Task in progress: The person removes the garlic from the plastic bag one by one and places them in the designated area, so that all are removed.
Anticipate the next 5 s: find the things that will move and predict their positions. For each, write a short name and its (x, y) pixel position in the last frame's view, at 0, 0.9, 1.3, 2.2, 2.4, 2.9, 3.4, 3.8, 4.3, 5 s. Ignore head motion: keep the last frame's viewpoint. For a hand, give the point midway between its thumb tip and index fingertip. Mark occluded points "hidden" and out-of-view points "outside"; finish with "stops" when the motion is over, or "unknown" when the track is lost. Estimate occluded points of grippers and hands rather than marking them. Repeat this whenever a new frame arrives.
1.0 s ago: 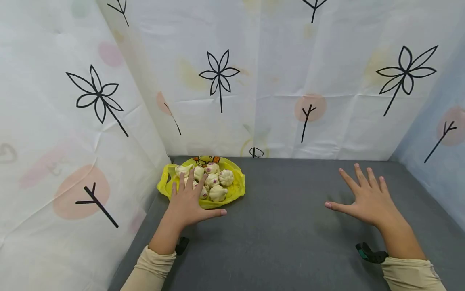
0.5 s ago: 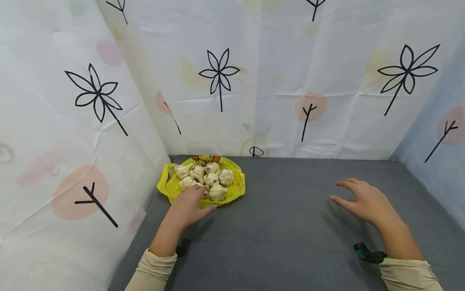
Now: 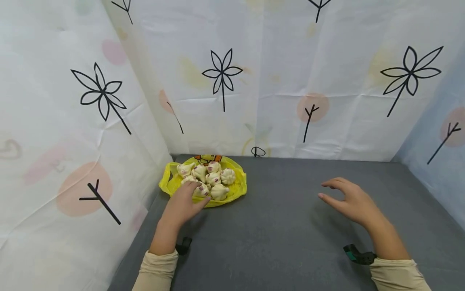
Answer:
white garlic bulb: (219, 192) (219, 192) (219, 192) (219, 192) (219, 192) (219, 192) (222, 188) (245, 178) (290, 175) (319, 178)
left hand: (204, 193) (170, 176) (168, 181) (169, 185) stops
right hand: (321, 192) (296, 190) (274, 191) (234, 190) (228, 189) (222, 191) (225, 184) (251, 176) (298, 172) (328, 175)

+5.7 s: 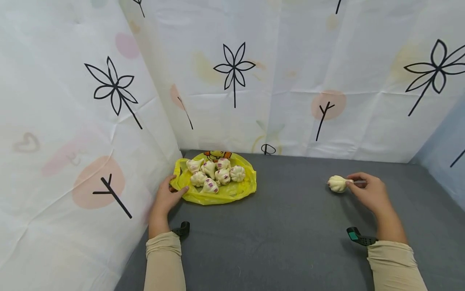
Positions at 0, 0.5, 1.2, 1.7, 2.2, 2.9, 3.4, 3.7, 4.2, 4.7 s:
right hand: (348, 181) (348, 182) (345, 179) (331, 173) (290, 169) (241, 175) (233, 173) (232, 174) (234, 174) (237, 174)

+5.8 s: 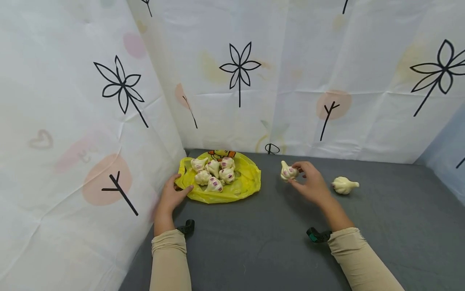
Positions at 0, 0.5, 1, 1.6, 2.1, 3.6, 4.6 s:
purple-streaked garlic bulb: (289, 172) (308, 176) (309, 180) (311, 181) (312, 183) (312, 181) (307, 183)
right hand: (291, 175) (311, 180) (312, 184) (312, 182) (310, 181) (313, 183) (308, 185)

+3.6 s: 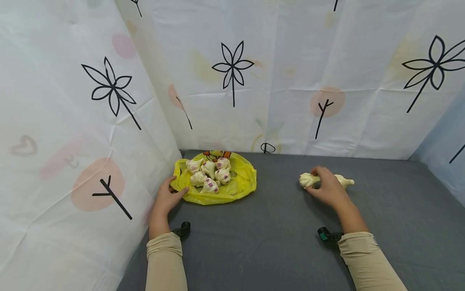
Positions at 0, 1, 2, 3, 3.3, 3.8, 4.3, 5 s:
right hand: (309, 181) (304, 184) (281, 175) (231, 176) (225, 176) (221, 177) (222, 178) (228, 173)

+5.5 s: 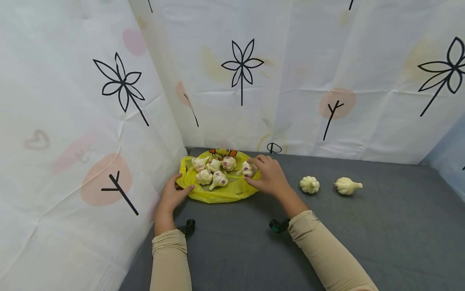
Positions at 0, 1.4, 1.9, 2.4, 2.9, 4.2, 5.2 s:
purple-streaked garlic bulb: (249, 169) (288, 180) stops
right hand: (245, 171) (284, 181) (285, 183) (285, 182) (275, 177) (220, 182) (216, 179)

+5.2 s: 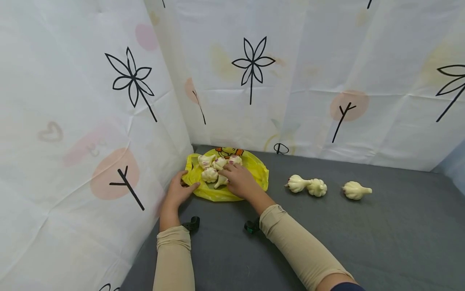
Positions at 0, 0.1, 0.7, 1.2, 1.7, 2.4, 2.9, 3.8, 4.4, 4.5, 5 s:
purple-streaked garlic bulb: (223, 179) (223, 179) (231, 173) (245, 168) (265, 166) (303, 167) (343, 169) (383, 183) (379, 192) (379, 192) (375, 194)
right hand: (222, 177) (222, 177) (229, 176) (241, 168) (261, 169) (306, 171) (343, 170) (387, 182) (385, 190) stops

